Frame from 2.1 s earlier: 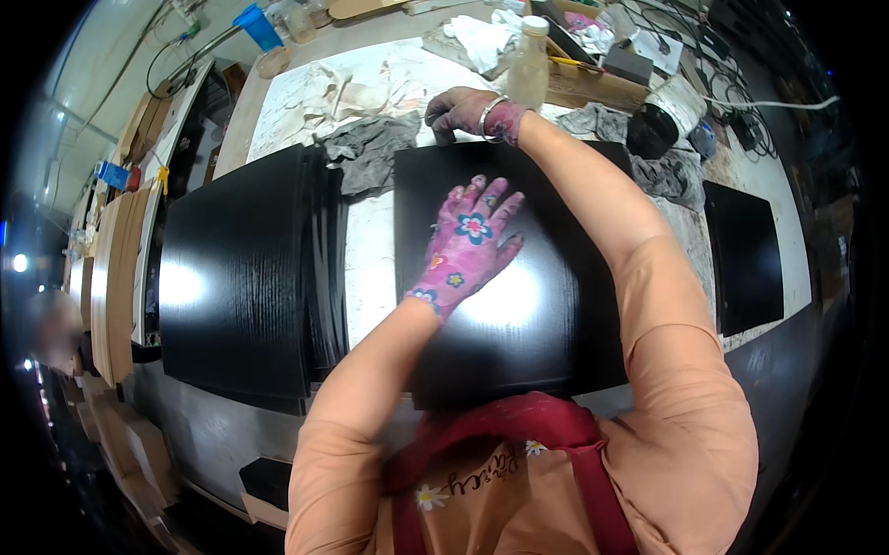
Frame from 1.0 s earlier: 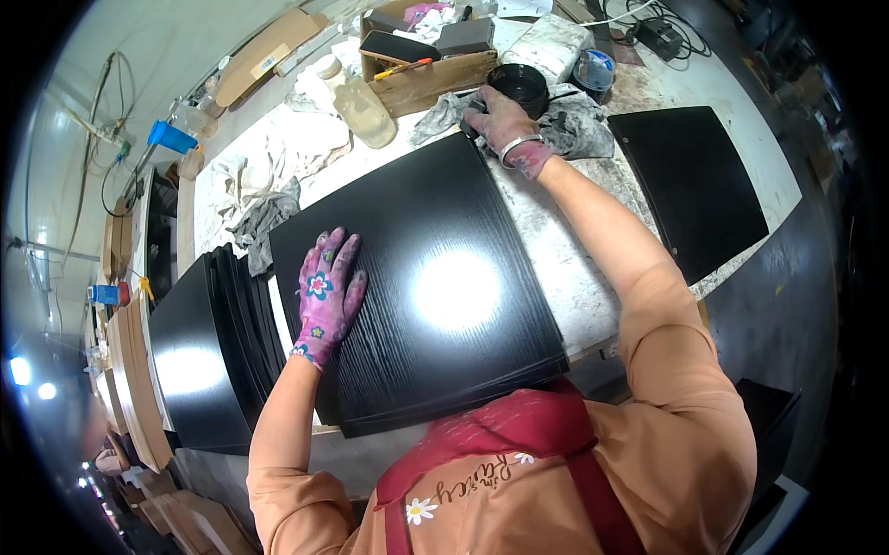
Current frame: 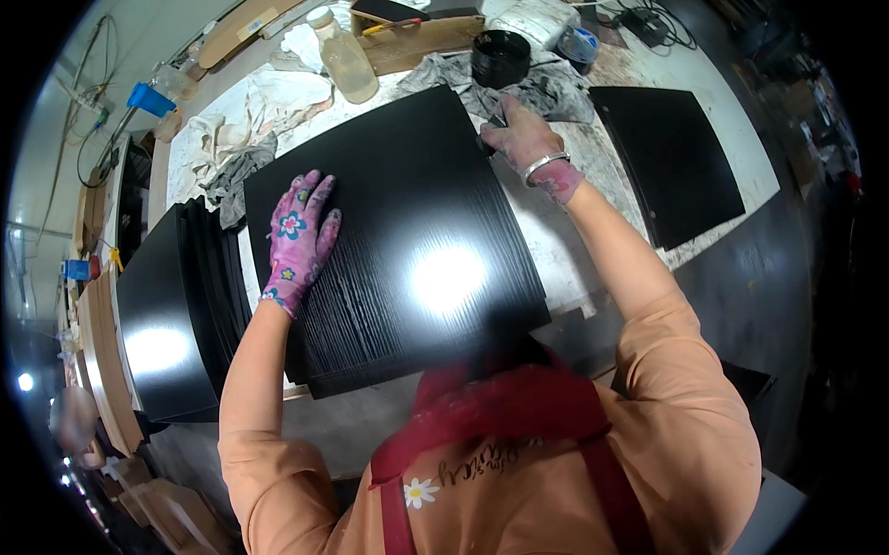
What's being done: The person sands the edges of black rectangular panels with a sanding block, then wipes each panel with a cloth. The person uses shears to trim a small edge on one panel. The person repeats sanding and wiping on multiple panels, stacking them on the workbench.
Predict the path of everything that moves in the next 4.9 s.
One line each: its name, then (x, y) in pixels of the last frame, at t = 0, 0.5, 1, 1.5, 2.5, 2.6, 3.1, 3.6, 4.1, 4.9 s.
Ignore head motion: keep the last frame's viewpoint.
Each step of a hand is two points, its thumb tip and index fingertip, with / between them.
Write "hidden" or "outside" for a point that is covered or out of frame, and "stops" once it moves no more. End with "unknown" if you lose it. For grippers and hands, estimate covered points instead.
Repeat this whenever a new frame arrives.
small dark sanding block: (492, 136) (555, 263) (399, 384) (307, 391) (602, 282) (594, 259) (254, 304) (279, 385) (264, 338) (241, 140)
left hand: (332, 216)/(327, 179) (336, 205)/(330, 173) (354, 217)/(348, 175) (357, 219)/(349, 174) (331, 222)/(332, 183) (331, 227)/(329, 188) (410, 302)/(394, 265) (411, 309)/(393, 273) (410, 316)/(392, 270) (406, 316)/(401, 275)
right hand: (485, 133)/(503, 116) (550, 258)/(566, 245) (410, 393)/(394, 375) (316, 393)/(293, 377) (594, 284)/(607, 272) (602, 258)/(602, 239) (255, 305)/(243, 292) (285, 388)/(277, 393) (271, 337)/(268, 341) (242, 139)/(239, 142)

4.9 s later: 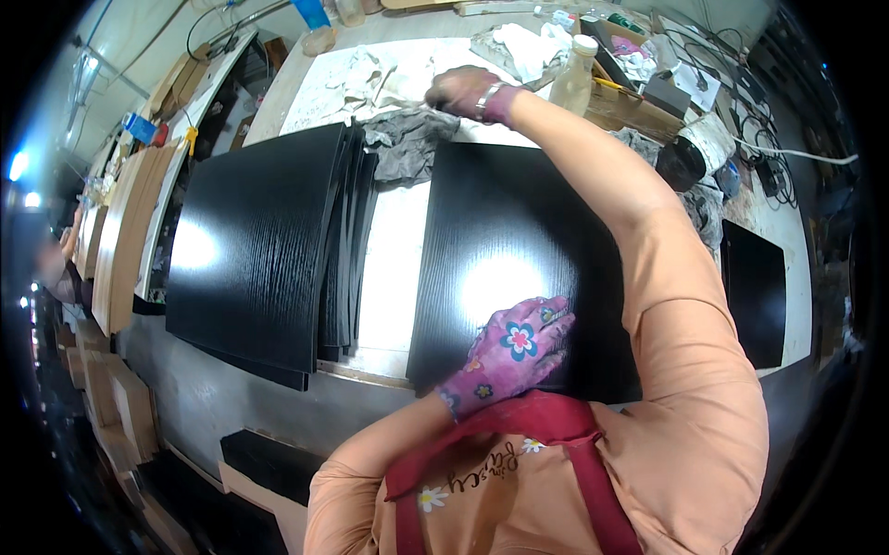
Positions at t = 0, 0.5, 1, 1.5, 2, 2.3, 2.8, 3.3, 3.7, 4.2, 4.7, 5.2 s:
small dark sanding block: (438, 103) (687, 264) (556, 185) (404, 185) (410, 145) (412, 140) (407, 167) (539, 109) (677, 272) (682, 265) (784, 253) (732, 293)
black wood-grain panel: (531, 264) (531, 264) (540, 265) (534, 275) (528, 262) (531, 264) (529, 269) (538, 264) (535, 264) (536, 258) (595, 142) (566, 303)
left hand: (554, 356)/(566, 318) (421, 222)/(412, 220) (441, 295)/(413, 272) (435, 307)/(421, 274) (442, 313)/(421, 277) (441, 307)/(422, 274) (440, 303)/(421, 274) (438, 304)/(411, 265) (432, 152)/(405, 148) (422, 128)/(426, 125) outside (361, 400)/(401, 391)
right hand: (442, 103)/(433, 104) (703, 261)/(692, 240) (566, 187)/(553, 165) (415, 194)/(398, 188) (419, 146)/(401, 140) (418, 141)/(400, 134) (418, 168)/(396, 165) (544, 106)/(535, 95) (697, 269)/(686, 245) (697, 271)/(687, 250) (792, 260)/(791, 235) (735, 296)/(730, 274)

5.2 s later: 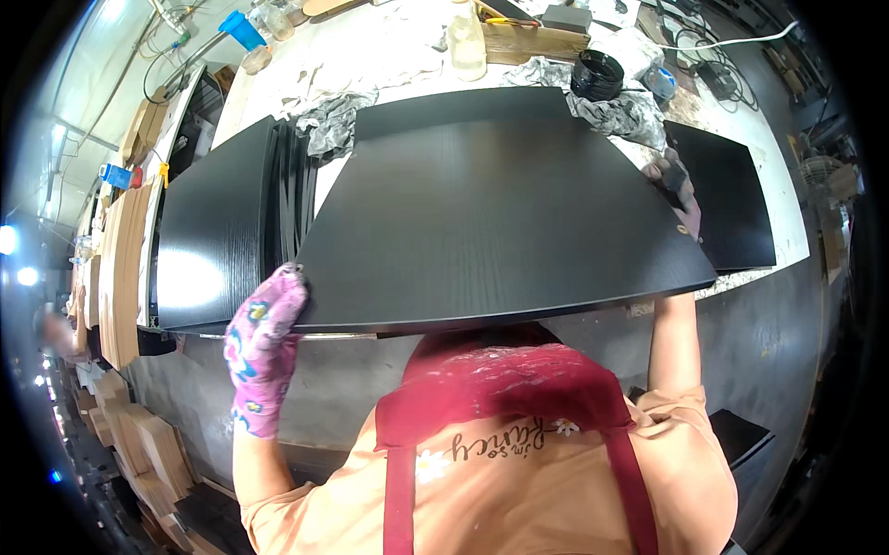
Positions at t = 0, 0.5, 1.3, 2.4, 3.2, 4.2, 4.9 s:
small dark sanding block: (672, 173) (628, 147) (398, 88) (535, 91) (587, 104) (629, 287) (363, 327)
black wood-grain panel: (486, 215) (483, 207) (476, 198) stops
left hand: (290, 315)/(304, 287) (349, 328)/(365, 293) (471, 187)/(467, 148) (458, 186)/(459, 147) (442, 183)/(451, 146) (452, 167)/(453, 136) (459, 183)/(463, 143)
right hand: (675, 174)/(665, 155) (641, 141)/(635, 136) (394, 85)/(393, 76) (537, 90)/(529, 79) (586, 101)/(591, 90) (631, 288)/(629, 269) (368, 336)/(366, 309)

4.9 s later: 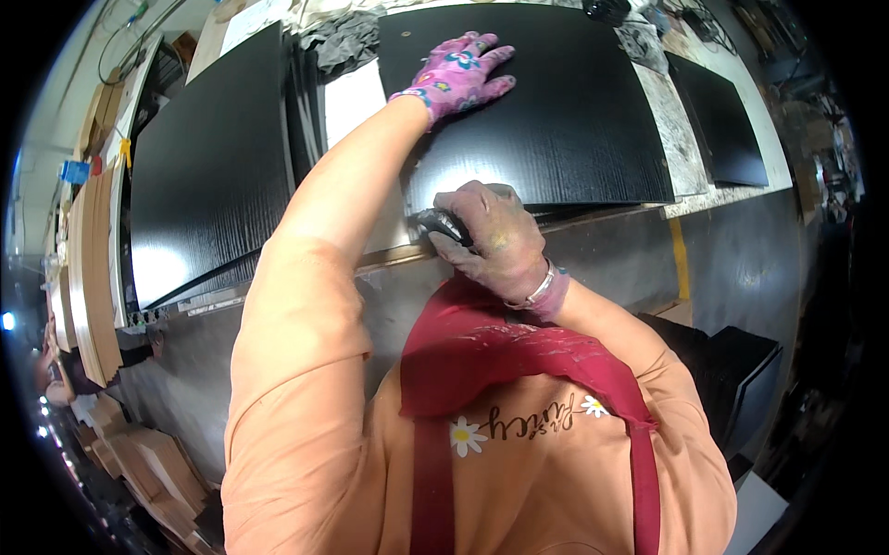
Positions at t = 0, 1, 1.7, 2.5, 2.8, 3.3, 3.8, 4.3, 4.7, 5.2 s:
small dark sanding block: (438, 226) (679, 218) (396, 170) (376, 206) (370, 205) (376, 167) (378, 145) (436, 100) (431, 96) (394, 206)
black wood-grain panel: (528, 108) (528, 108) (528, 108) (528, 108) (528, 108) (528, 108) (528, 108) (509, 107) (506, 100) (506, 100)
left hand: (508, 81)/(506, 46) (493, 79)/(499, 47) (585, 164)/(565, 123) (587, 164)/(568, 118) (587, 162)/(566, 117) (584, 156)/(564, 118) (580, 151)/(561, 114) (575, 156)/(558, 130) (581, 163)/(573, 124) (569, 179)/(568, 150)
right hand: (442, 238)/(442, 201) (671, 216)/(685, 211) (413, 173)/(381, 171) (390, 212)/(378, 219) (383, 202)/(365, 208) (378, 172)/(364, 163) (368, 139)/(358, 139) (433, 81)/(411, 99) (440, 88)/(412, 88) (409, 212)/(380, 206)

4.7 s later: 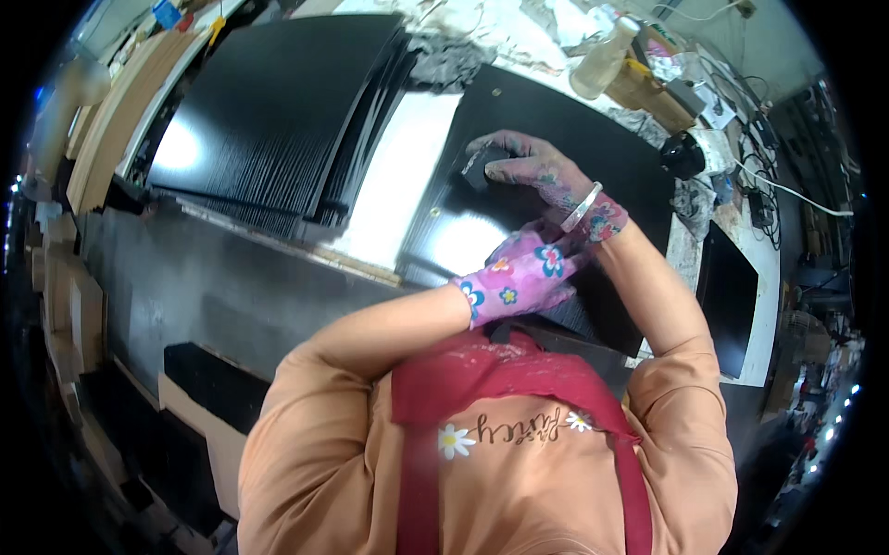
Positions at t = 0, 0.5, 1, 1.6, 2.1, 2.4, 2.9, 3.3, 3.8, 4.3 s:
small dark sanding block: (479, 168) (397, 240) (397, 238) (402, 227) (447, 148) (453, 135) (448, 149) (461, 133) (461, 138) (674, 183)
left hand: (572, 288)/(586, 252) (555, 295)/(570, 270) (563, 292)/(570, 265) (563, 291)/(576, 263) (563, 286)/(585, 247) (562, 286)/(581, 248) (561, 288)/(583, 247) (562, 287)/(583, 249) (562, 288)/(584, 249) (603, 228)/(598, 217)
right hand: (489, 167)/(468, 151) (405, 252)/(385, 232) (409, 238)/(390, 220) (411, 238)/(392, 214) (452, 156)/(435, 135) (451, 147)/(440, 128) (454, 151)/(441, 132) (464, 145)/(448, 125) (465, 145)/(454, 124) (686, 179)/(678, 162)

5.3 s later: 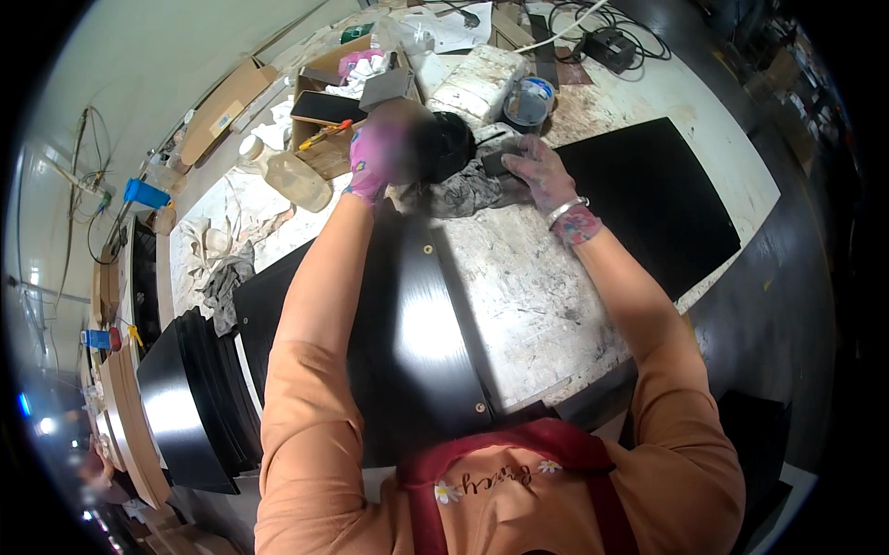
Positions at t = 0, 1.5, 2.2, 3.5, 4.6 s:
small dark sanding block: (497, 162) (481, 130) (462, 118) (475, 122) (464, 126)
left hand: (408, 140)/(412, 119) (390, 133)/(393, 139) (406, 134)/(400, 134) (407, 133)/(402, 127) (408, 138)/(402, 141)
right hand: (504, 158)/(501, 145) (480, 117)/(478, 116) (450, 120)/(465, 107) (487, 112)/(480, 111) (459, 121)/(473, 116)

